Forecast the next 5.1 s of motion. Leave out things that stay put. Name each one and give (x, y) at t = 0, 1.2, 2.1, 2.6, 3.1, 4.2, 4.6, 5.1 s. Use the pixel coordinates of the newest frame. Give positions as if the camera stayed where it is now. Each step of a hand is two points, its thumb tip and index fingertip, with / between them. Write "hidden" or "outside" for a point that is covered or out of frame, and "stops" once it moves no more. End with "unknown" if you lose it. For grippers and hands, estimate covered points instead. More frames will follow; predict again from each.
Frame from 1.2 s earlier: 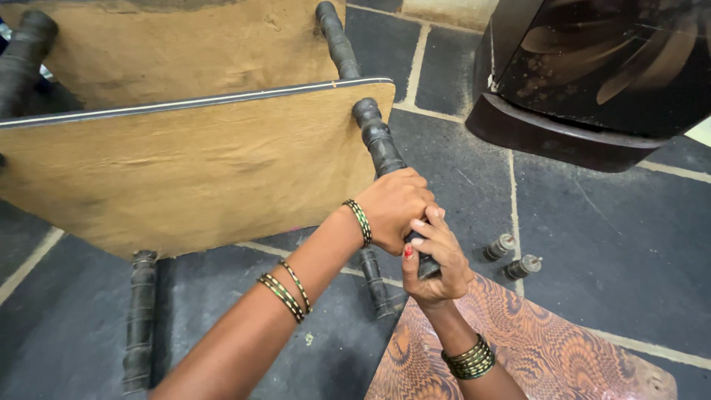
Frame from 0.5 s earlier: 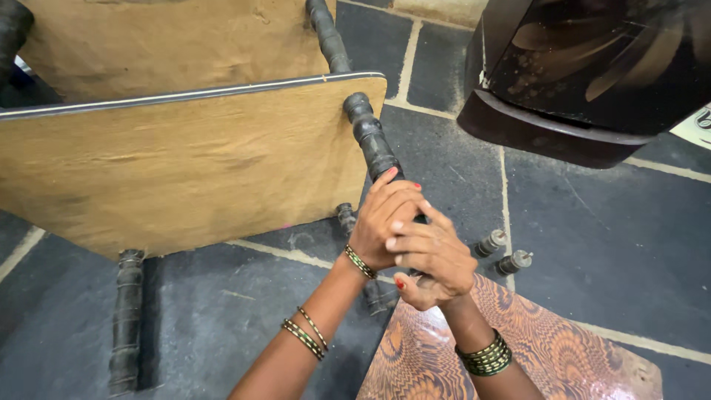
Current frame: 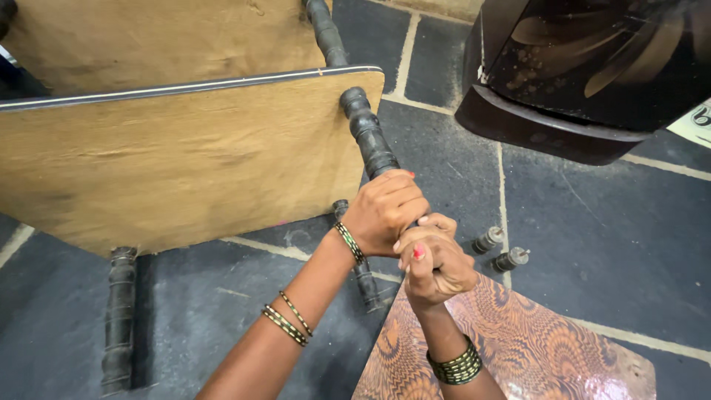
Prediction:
left hand: (425, 229)/(418, 214) (427, 211)/(420, 207) (403, 226)/(400, 204) (365, 211)/(387, 212) (377, 210)/(399, 219) (391, 213)/(406, 218) (391, 211)/(400, 218) (391, 200)/(407, 218)
right hand: (422, 242)/(413, 269) (400, 239)/(412, 241) (391, 249)/(426, 229) (392, 255)/(393, 241) (400, 257)/(400, 242) (409, 267)/(401, 239) (385, 284)/(428, 233) (413, 275)/(398, 259)

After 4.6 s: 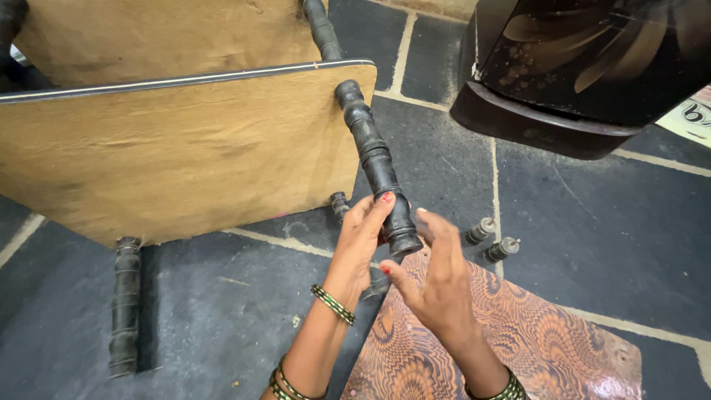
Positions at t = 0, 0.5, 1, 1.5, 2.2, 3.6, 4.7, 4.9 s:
black plastic table leg segment: (387, 197) (394, 196) (389, 201) (387, 201) (394, 199) (354, 266) (303, 312) (297, 319)
left hand: (389, 195)/(398, 203) (388, 184)/(404, 202) (396, 196)/(402, 200) (381, 200)/(409, 202) (394, 199)/(407, 200) (371, 278)/(360, 257) (297, 306)/(280, 281) (284, 306)/(268, 290)
right hand: (382, 264)/(424, 214) (409, 256)/(394, 240) (387, 265)/(422, 224) (381, 263)/(405, 226) (395, 263)/(433, 214) (356, 312)/(373, 273) (313, 344)/(318, 303) (311, 348)/(315, 304)

